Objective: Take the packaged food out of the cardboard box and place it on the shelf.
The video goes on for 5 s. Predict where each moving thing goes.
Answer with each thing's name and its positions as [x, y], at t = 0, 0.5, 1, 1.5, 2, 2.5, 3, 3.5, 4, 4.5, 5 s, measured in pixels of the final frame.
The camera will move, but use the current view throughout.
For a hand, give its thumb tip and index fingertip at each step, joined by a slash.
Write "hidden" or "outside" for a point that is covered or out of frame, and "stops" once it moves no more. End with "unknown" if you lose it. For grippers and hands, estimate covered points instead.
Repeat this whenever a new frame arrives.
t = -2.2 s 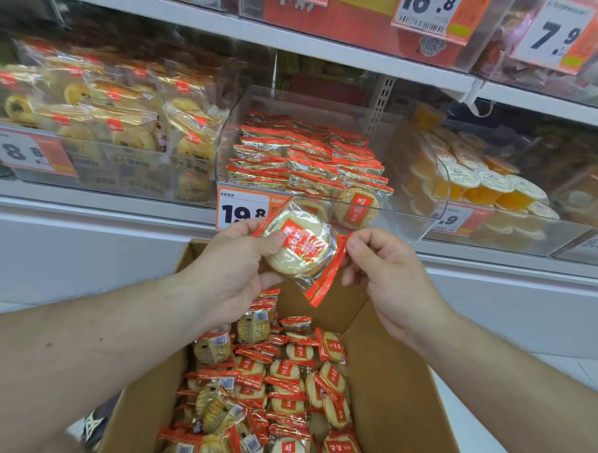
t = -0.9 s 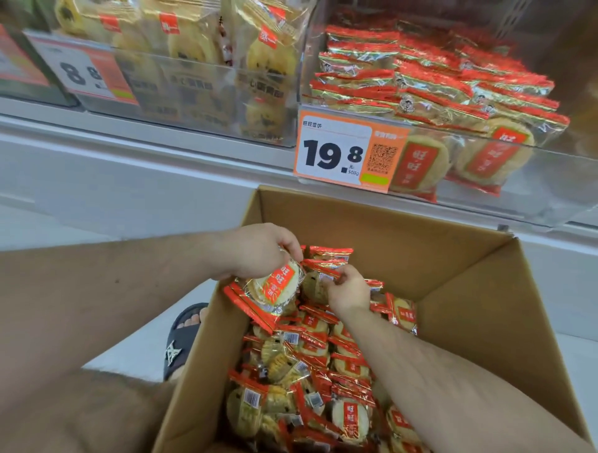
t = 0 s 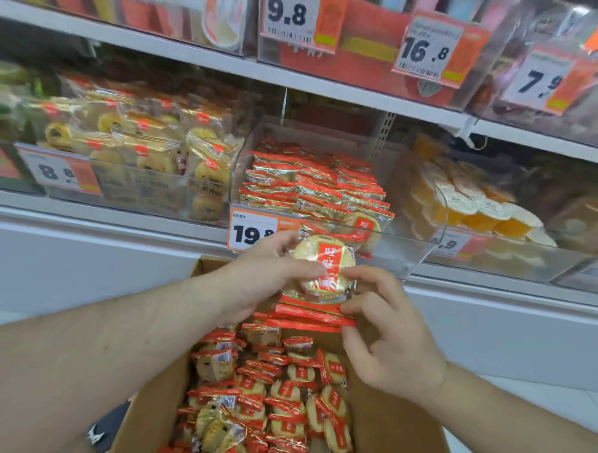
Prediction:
red-edged rice cracker packet: [323, 269] [347, 282] [409, 197] [363, 238] stops
red-edged rice cracker packet: hidden hidden hidden hidden hidden hidden hidden [220, 336] [222, 333] [234, 330] [228, 329]
left hand: [327, 264]/[323, 248] [344, 293]/[370, 221] [315, 263]/[331, 214] [306, 267]/[326, 231] [302, 271]/[320, 239] [304, 271]/[318, 246] [315, 266]/[333, 254] [253, 315]/[261, 312] [249, 313]/[246, 318] [236, 326]/[253, 310] [242, 304]/[243, 310]
right hand: [346, 318]/[345, 305] [339, 289]/[345, 255] [406, 206]/[420, 181] [378, 218]/[377, 196] [368, 217]/[373, 224] [373, 176]/[360, 208] [375, 189]/[393, 184] [280, 340]/[281, 332] [274, 331]/[280, 330] [295, 352]/[290, 341] [290, 373]/[284, 361]

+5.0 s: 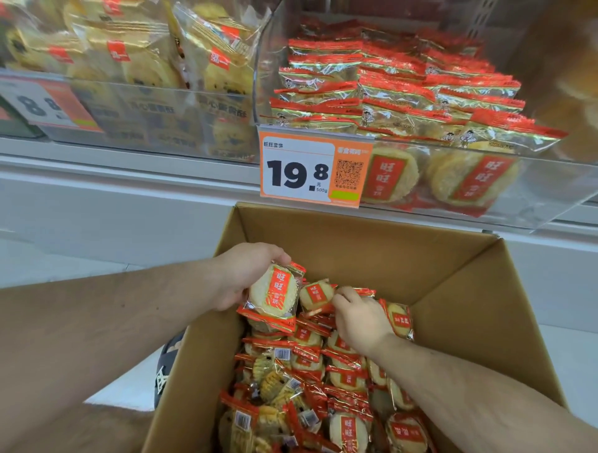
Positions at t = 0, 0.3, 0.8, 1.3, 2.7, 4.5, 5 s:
red-edged rice cracker packet: [274, 292] [281, 294] [271, 302] [333, 300] hidden hidden hidden
red-edged rice cracker packet: hidden [359, 324] [357, 309] [407, 268] outside [496, 34] [475, 41]
left hand: [288, 261]/[291, 267] [297, 257]/[300, 265] [288, 264]/[297, 262] [348, 228]/[364, 259] [523, 37]/[532, 42] unknown
right hand: [349, 330]/[342, 317] [382, 326]/[374, 325] [330, 315]/[335, 324] [420, 307]/[438, 318] outside [507, 30]/[502, 27] [505, 28]/[502, 4]

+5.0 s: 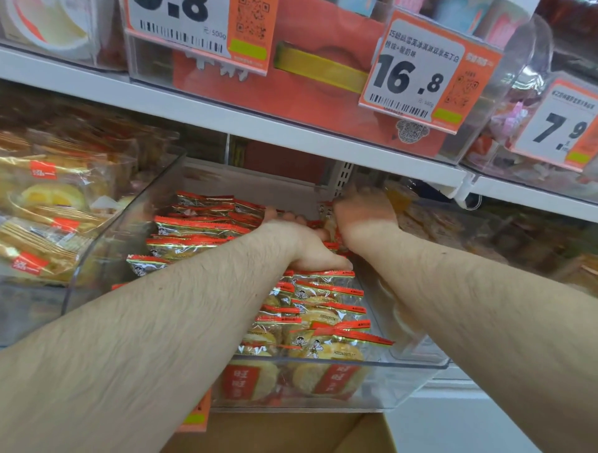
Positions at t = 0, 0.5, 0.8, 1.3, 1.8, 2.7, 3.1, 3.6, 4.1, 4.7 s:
red-edged rice cracker packet: [330, 222] [332, 236] hidden hidden hidden hidden hidden hidden hidden hidden
right hand: [348, 218]/[344, 199] [350, 246]/[349, 242] [376, 234]/[364, 216] outside outside outside outside outside outside outside/[321, 425]

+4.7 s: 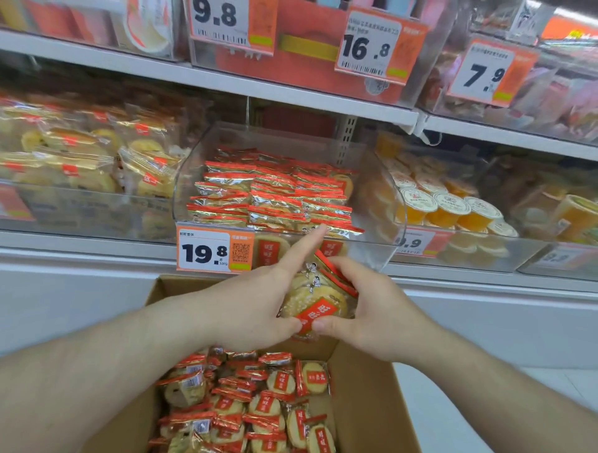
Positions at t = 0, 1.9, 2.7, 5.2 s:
left hand: [309, 322]/[329, 217] [328, 244]/[330, 203] [326, 243]/[330, 206] [234, 403]/[256, 379]

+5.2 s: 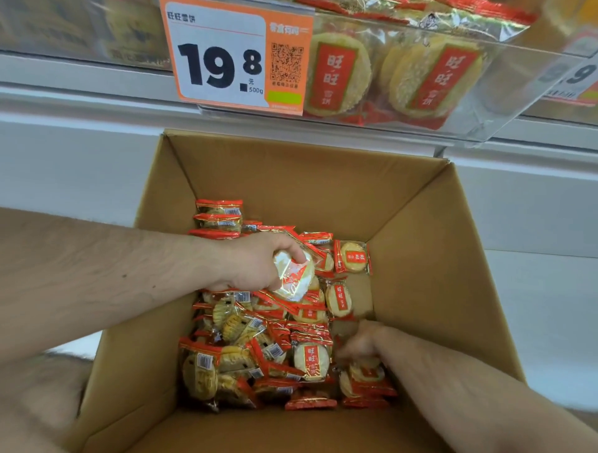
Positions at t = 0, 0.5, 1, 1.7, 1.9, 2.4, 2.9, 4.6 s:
red-edged rice cracker packet: [292, 275] [291, 255] [348, 208] [423, 179] [430, 187] [528, 96] outside hidden
red-edged rice cracker packet: hidden [382, 343] [443, 247] [485, 113] [513, 118] hidden hidden hidden
left hand: [278, 283]/[301, 260] [273, 265]/[308, 235] [329, 240]/[392, 158] [431, 220]/outside [425, 224]/outside [497, 109]/outside [351, 113]/[396, 34] [354, 113]/[410, 22]

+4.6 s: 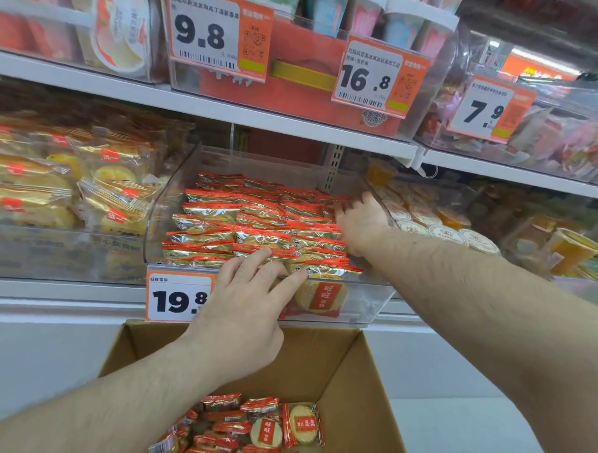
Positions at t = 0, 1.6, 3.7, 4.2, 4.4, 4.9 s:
red-edged rice cracker packet: hidden hidden hidden outside outside [242, 449]
red-edged rice cracker packet: outside outside outside outside outside [301, 452]
left hand: [270, 321]/[298, 270] [273, 320]/[298, 272] [252, 413]/[238, 394] outside/[250, 436] outside/[259, 413] outside/[261, 399]
right hand: [347, 238]/[340, 203] [344, 206]/[326, 229] [253, 452]/[245, 450] unknown

